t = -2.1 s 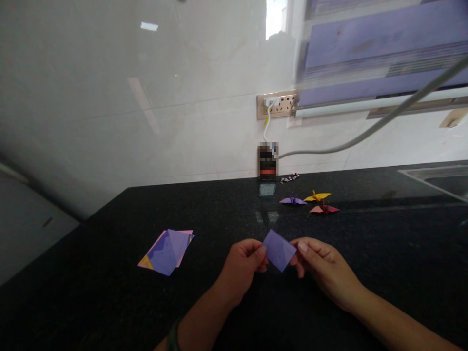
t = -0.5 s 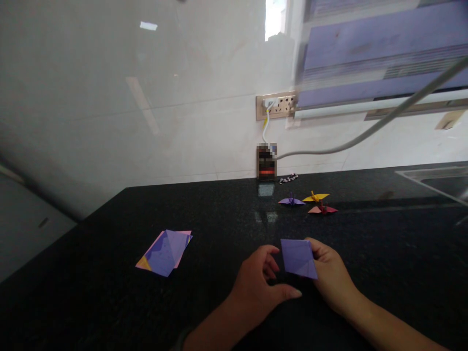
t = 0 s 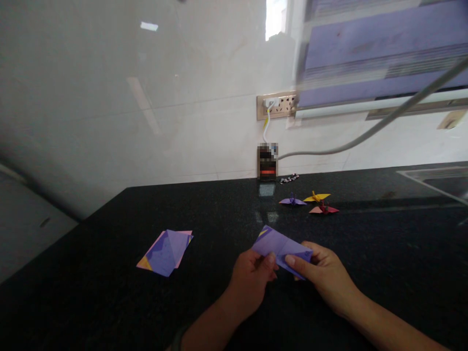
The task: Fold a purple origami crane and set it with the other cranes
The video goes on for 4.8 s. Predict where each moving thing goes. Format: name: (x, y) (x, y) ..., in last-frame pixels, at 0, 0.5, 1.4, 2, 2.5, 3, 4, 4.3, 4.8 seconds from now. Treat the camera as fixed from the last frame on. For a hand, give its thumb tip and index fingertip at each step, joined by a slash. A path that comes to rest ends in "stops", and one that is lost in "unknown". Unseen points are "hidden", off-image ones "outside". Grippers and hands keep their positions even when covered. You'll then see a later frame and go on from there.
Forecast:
purple origami paper with orange corner: (282, 250) (276, 249) (271, 249) (271, 246) (273, 250) stops
left hand: (276, 256)/(279, 268) (271, 250)/(276, 260) (270, 250)/(273, 258) (274, 252)/(281, 258) (284, 264)/(286, 263) (284, 264)/(287, 262) (282, 260)/(284, 265) stops
right hand: (287, 258)/(295, 265) (287, 257)/(289, 268) (294, 269)/(279, 264) (290, 254)/(289, 260) (289, 255)/(290, 264) (288, 254)/(291, 249) (287, 254)/(287, 262) stops

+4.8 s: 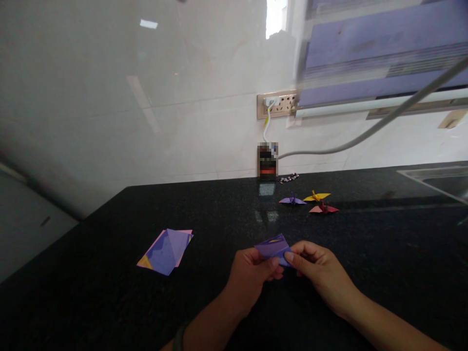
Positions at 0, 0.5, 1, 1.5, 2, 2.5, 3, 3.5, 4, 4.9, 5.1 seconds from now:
purple origami paper with orange corner: (274, 250) (275, 248) (280, 251) (270, 245) (280, 256) (286, 253) (280, 260) (280, 255) (280, 266) (281, 253) (280, 254)
left hand: (281, 257)/(283, 260) (279, 259)/(282, 268) (282, 261)/(283, 273) (269, 251)/(272, 260) (272, 253)/(268, 267) (276, 256)/(274, 256) (268, 249)/(268, 260) (272, 253)/(272, 255) (284, 265)/(283, 249) (277, 266)/(274, 263) (267, 250)/(265, 248)
right hand: (287, 254)/(286, 262) (285, 255)/(284, 262) (282, 266)/(284, 280) (286, 264)/(291, 272) (285, 291)/(286, 293) (281, 264)/(282, 270) (278, 270)/(278, 272) (290, 249)/(287, 254) (286, 270)/(283, 267) (299, 260)/(287, 260) (298, 266)/(286, 266)

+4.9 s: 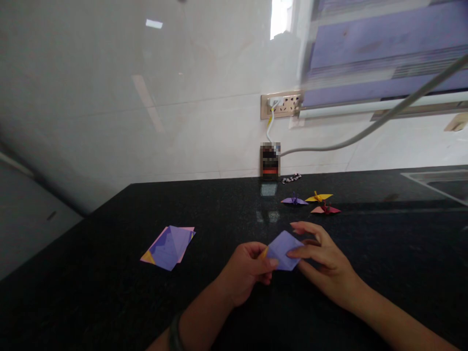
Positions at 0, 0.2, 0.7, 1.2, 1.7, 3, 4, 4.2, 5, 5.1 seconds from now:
purple origami paper with orange corner: (282, 251) (281, 252) (278, 250) (276, 247) (275, 245) (281, 251) stops
left hand: (279, 263)/(275, 260) (269, 247)/(266, 245) (274, 247)/(282, 245) (273, 250)/(278, 249) (275, 256)/(280, 244) (285, 268)/(294, 259) (289, 268)/(291, 273) (289, 269)/(291, 273) (286, 266)/(287, 276) (285, 266)/(288, 276)
right hand: (301, 258)/(288, 257) (299, 263)/(288, 263) (293, 269)/(283, 266) (296, 267)/(282, 262) (296, 264)/(284, 261) (291, 248)/(288, 241) (292, 249)/(288, 255) stops

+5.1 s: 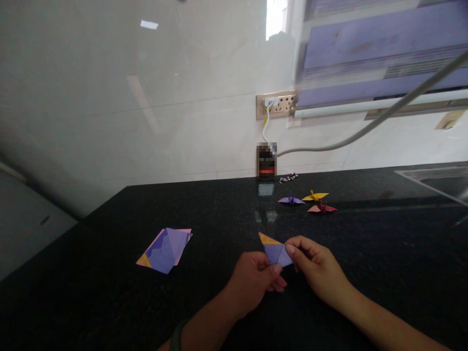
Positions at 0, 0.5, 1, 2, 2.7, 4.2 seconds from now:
left hand: (282, 266)/(284, 276) (283, 267)/(284, 275) (275, 253)/(282, 269) (286, 266)/(290, 274) (285, 263)/(289, 276) (282, 262)/(283, 275)
right hand: (288, 246)/(286, 254) (288, 245)/(286, 254) (286, 245)/(287, 252) (283, 255)/(282, 257) (282, 254)/(288, 265) (282, 254)/(294, 268)

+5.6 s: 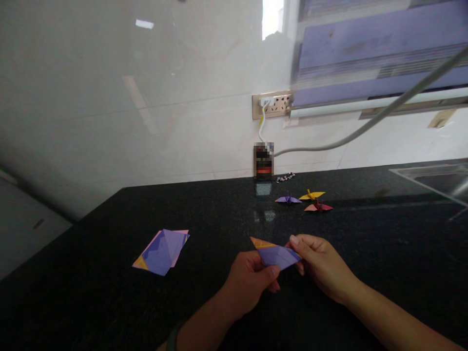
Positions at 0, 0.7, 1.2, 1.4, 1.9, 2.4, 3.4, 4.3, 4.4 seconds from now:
purple origami paper with orange corner: (277, 255) (275, 246) (274, 248) (274, 250) (276, 256) (278, 257) (279, 261) (286, 274) (287, 275)
left hand: (283, 268)/(285, 273) (254, 236)/(264, 253) (263, 244)/(265, 252) (260, 243)/(265, 256) (264, 247)/(267, 261) (266, 247)/(270, 259) (269, 249)/(273, 262) (275, 253)/(284, 279) (276, 255)/(285, 279)
right hand: (289, 242)/(290, 261) (280, 254)/(292, 268) (280, 256)/(288, 269) (285, 252)/(284, 261) (283, 257)/(283, 259) (282, 259)/(280, 251) (280, 260)/(279, 256) (283, 269)/(274, 269) (283, 271)/(276, 270)

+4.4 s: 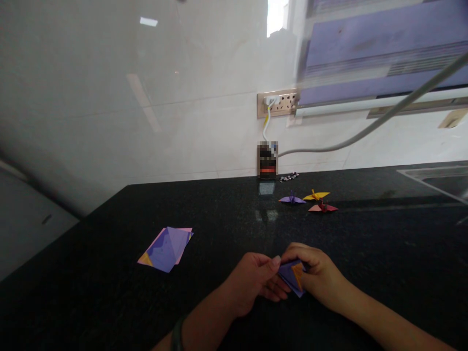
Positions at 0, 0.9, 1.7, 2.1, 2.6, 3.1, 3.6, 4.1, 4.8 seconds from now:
purple origami paper with orange corner: (292, 275) (279, 252) (291, 256) (291, 255) (287, 257) (288, 263) (286, 258) (277, 249) (283, 265)
left hand: (281, 255)/(290, 280) (267, 243)/(272, 258) (290, 270)/(289, 283) (290, 272)/(289, 280) (291, 271)/(292, 282) (281, 258)/(280, 268) (297, 278)/(298, 289) (291, 269)/(292, 278) (287, 270)/(291, 278)
right hand: (288, 271)/(281, 270) (287, 260)/(282, 251) (283, 270)/(279, 255) (282, 263)/(278, 254) (287, 254)/(277, 252) (284, 259)/(282, 268) (286, 258)/(285, 264) (291, 251)/(294, 264) (286, 262)/(278, 262)

